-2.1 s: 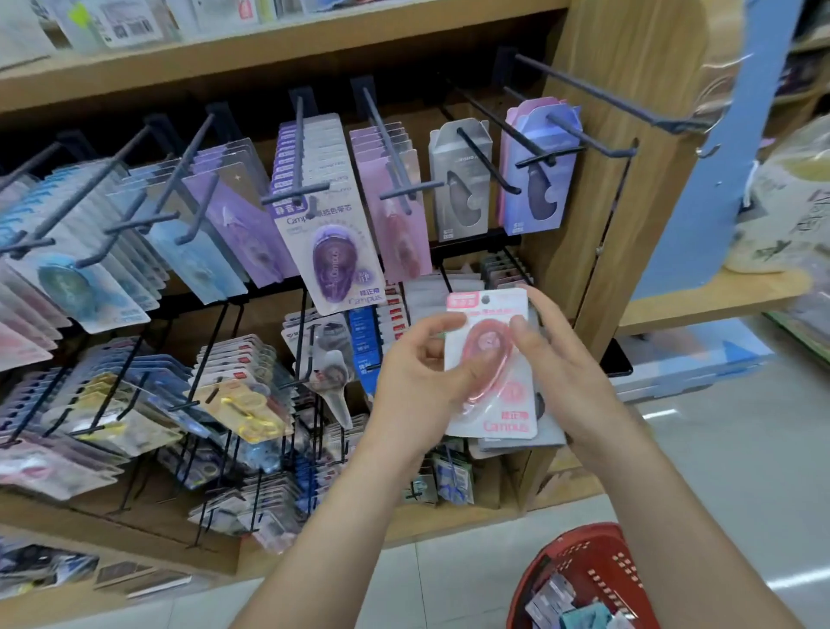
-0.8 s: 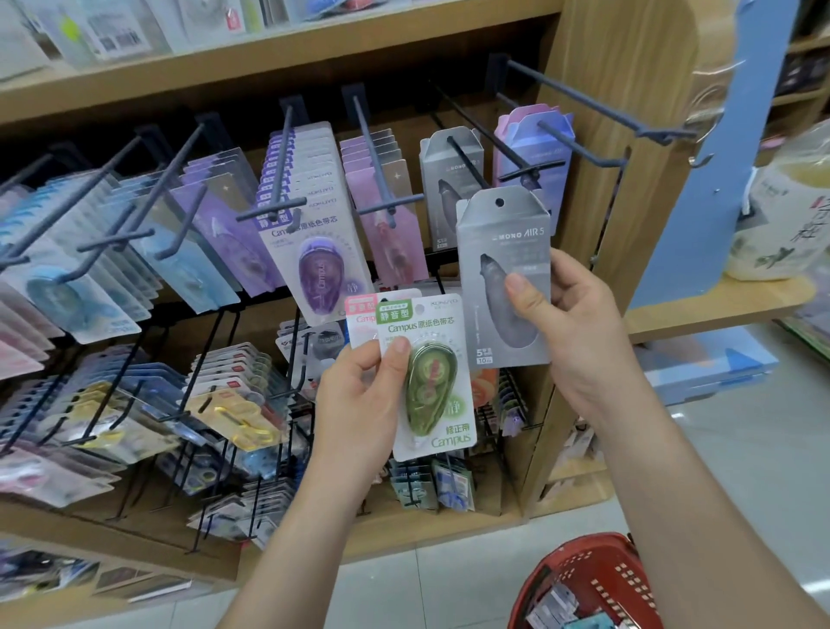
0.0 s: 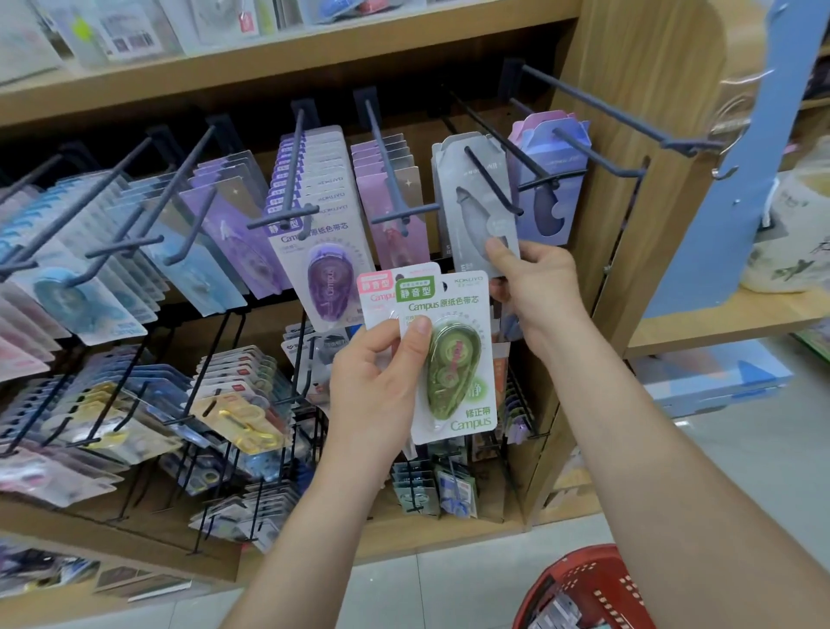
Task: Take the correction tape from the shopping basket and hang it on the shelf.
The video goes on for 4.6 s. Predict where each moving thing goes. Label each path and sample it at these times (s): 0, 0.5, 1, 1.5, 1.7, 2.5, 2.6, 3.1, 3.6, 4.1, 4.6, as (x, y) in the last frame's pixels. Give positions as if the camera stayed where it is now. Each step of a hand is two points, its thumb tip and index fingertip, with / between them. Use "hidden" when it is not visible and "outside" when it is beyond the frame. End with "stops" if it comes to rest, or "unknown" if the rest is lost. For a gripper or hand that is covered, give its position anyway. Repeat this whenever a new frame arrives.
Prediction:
pink Campus correction tape pack: (377, 298) (387, 291) (460, 337) (405, 352) (369, 360) outside outside outside outside outside outside
green Campus correction tape pack: (449, 359) (461, 351) (420, 381) (295, 420) (287, 435) outside outside outside outside (9, 423) outside
left hand: (429, 317)/(450, 332) (435, 314)/(451, 304) (404, 317)/(387, 329) (292, 325)/(299, 310) (293, 343)/(311, 319) outside outside outside outside outside outside
right hand: (487, 244)/(482, 247) (467, 366)/(454, 325) (429, 403)/(417, 367) (425, 384)/(423, 306) (380, 387)/(376, 357) outside outside outside outside (7, 415)/(10, 414) outside

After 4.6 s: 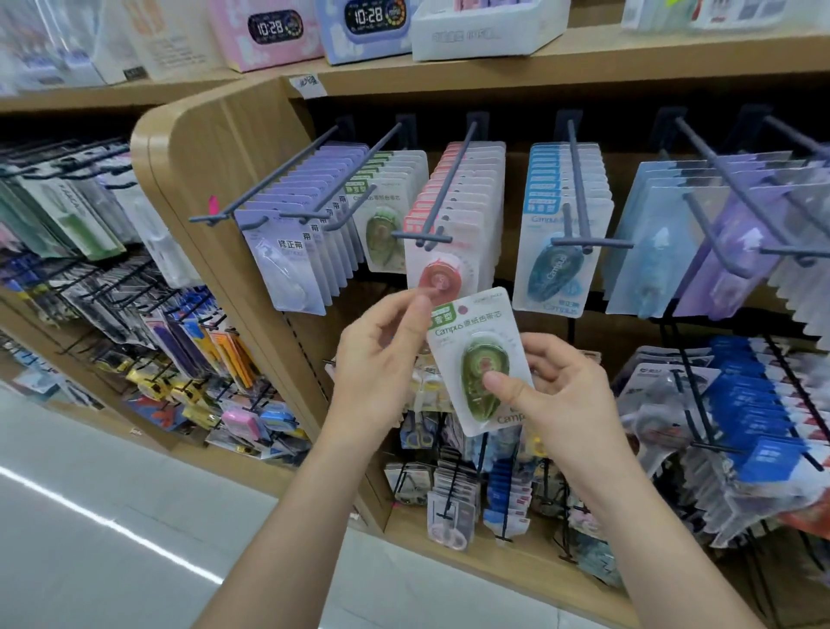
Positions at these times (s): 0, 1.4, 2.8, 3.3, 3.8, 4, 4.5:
green Campus correction tape pack: (481, 363) (370, 256) hidden hidden hidden hidden hidden
left hand: (427, 298)/(435, 292) (312, 284)/(321, 252) outside outside outside outside outside
right hand: (481, 378)/(494, 344) (378, 297)/(367, 316) outside outside outside outside outside

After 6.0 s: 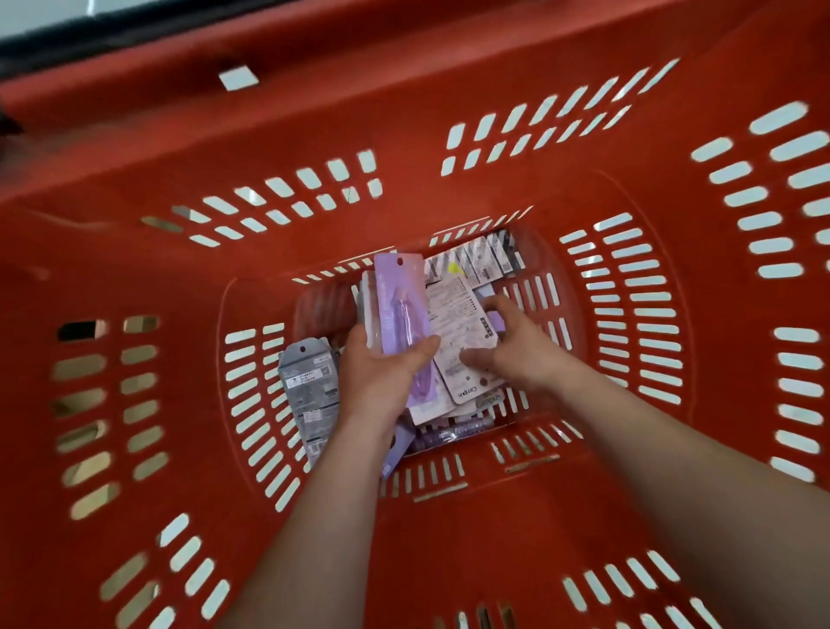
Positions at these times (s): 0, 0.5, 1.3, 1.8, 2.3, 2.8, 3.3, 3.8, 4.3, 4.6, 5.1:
lavender Campus correction tape pack: (460, 337) (603, 374) hidden hidden hidden hidden hidden hidden hidden hidden hidden
pink Campus correction tape pack: (367, 305) (410, 506) hidden hidden hidden hidden hidden hidden hidden hidden hidden
long purple correction tape pack with yellow sticker: (473, 399) (545, 436) hidden hidden hidden hidden hidden hidden hidden hidden hidden
left hand: (438, 333)/(390, 314) (371, 459)/(332, 368) unknown
right hand: (461, 356)/(470, 312) (615, 434)/(597, 328) unknown

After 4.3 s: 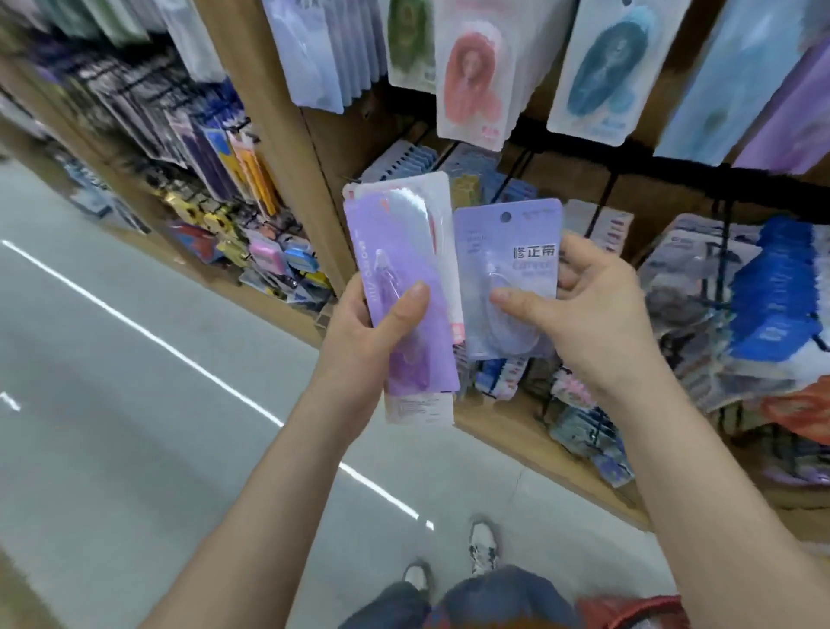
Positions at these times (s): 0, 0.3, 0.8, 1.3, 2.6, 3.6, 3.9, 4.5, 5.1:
lavender Campus correction tape pack: (508, 279) (419, 240) (281, 97) (283, 50) (302, 43) stops
long purple correction tape pack: (402, 292) (298, 283) (184, 144) (152, 62) (202, 77) (151, 111) (161, 108) (238, 185) (320, 157)
pink Campus correction tape pack: (441, 253) (325, 239) (217, 111) (182, 27) (228, 36) (217, 71) (219, 101) (313, 155) (409, 114)
long purple correction tape pack with yellow sticker: (420, 407) (322, 389) (194, 246) (162, 165) (212, 181) (249, 165) (265, 184) (381, 131) (509, 94)
left hand: (429, 290)/(419, 275) (317, 259)/(315, 262) (201, 149)/(200, 147) (172, 71)/(166, 65) (213, 72)/(233, 65) (160, 63)/(164, 28) (176, 43)/(183, 55) (281, 159)/(291, 173) (369, 124)/(370, 147)
right hand: (492, 296)/(513, 234) (400, 231)/(413, 173) (259, 86)/(257, 33) (278, 18)/(265, 11) (206, 44)/(243, 56) (243, 121)/(236, 98) (251, 149)/(248, 123) (340, 114)/(392, 71) (451, 57)/(516, 46)

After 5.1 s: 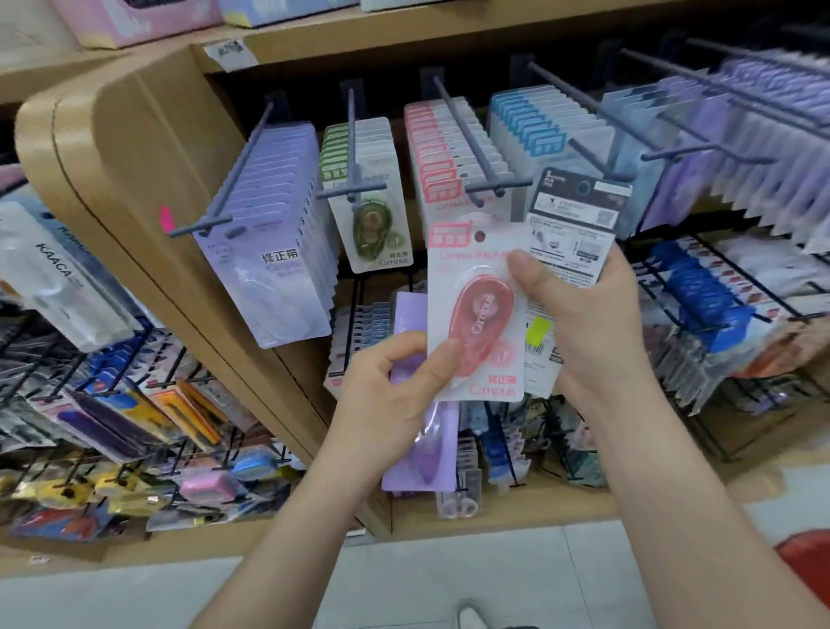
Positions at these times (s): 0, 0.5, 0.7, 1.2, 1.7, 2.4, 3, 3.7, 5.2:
long purple correction tape pack: (423, 396) (425, 370) (423, 368) (423, 345) (401, 287) (385, 436) (542, 409) outside outside
pink Campus correction tape pack: (479, 313) (479, 282) (484, 278) (475, 262) (470, 256) stops
long purple correction tape pack with yellow sticker: (565, 266) (569, 237) (576, 232) (556, 249) (541, 261) (449, 396) (695, 509) outside outside
left hand: (465, 342)/(475, 363) (465, 308)/(475, 319) (468, 304)/(474, 326) (459, 271)/(457, 314) (458, 276)/(429, 337) (409, 352)/(374, 422) (528, 344)/(547, 324) (825, 331)/outside outside
right hand: (508, 257)/(530, 225) (505, 231)/(537, 204) (513, 226)/(546, 199) (504, 240)/(534, 205) (481, 249)/(516, 222) (427, 445)/(448, 335) (661, 516)/(690, 453) outside outside

